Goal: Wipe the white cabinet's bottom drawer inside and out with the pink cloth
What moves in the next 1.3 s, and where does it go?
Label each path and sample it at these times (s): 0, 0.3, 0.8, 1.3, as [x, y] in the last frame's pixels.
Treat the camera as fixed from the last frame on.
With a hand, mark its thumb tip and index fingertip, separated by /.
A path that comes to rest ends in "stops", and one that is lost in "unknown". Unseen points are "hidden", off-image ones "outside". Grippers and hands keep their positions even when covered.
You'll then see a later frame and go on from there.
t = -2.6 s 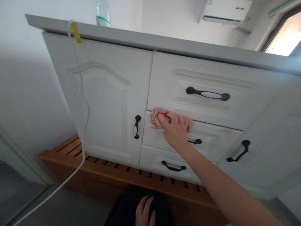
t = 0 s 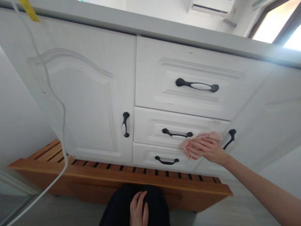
pink cloth: [198, 144] [206, 153] [185, 202] hidden
white bottom drawer with black handle: [166, 159] [166, 159] [167, 159] [170, 186]
left hand: [143, 203]/[145, 193] [147, 201]/[149, 189] [164, 171]/[169, 160] [166, 202]/[172, 191]
right hand: [198, 149]/[187, 150] [204, 158]/[195, 155] [197, 204]/[182, 192] unknown

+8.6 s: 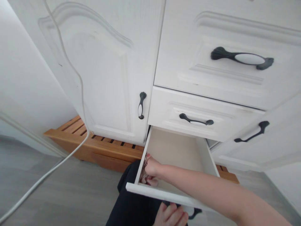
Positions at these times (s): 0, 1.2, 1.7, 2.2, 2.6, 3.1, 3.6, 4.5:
pink cloth: [148, 174] [130, 194] [190, 203] [233, 209] [216, 185] [192, 141] [152, 135] [199, 167]
white bottom drawer with black handle: [181, 202] [181, 202] [181, 202] [182, 158] [180, 143] stops
left hand: [182, 213]/[185, 215] [177, 215]/[182, 214] [178, 215]/[181, 215] [174, 170]/[180, 162] [172, 154]/[181, 144] [156, 180]/[155, 169] stops
right hand: [143, 175]/[142, 164] [144, 187]/[131, 194] unknown

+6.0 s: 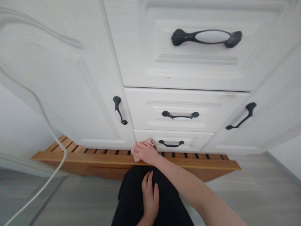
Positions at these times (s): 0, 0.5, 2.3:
pink cloth: [142, 149] [170, 155] [206, 223]
left hand: [154, 185]/[152, 174] [154, 185]/[152, 174] [205, 223]/[199, 196]
right hand: [137, 155]/[136, 154] [173, 155]/[166, 157] [216, 219]/[203, 189]

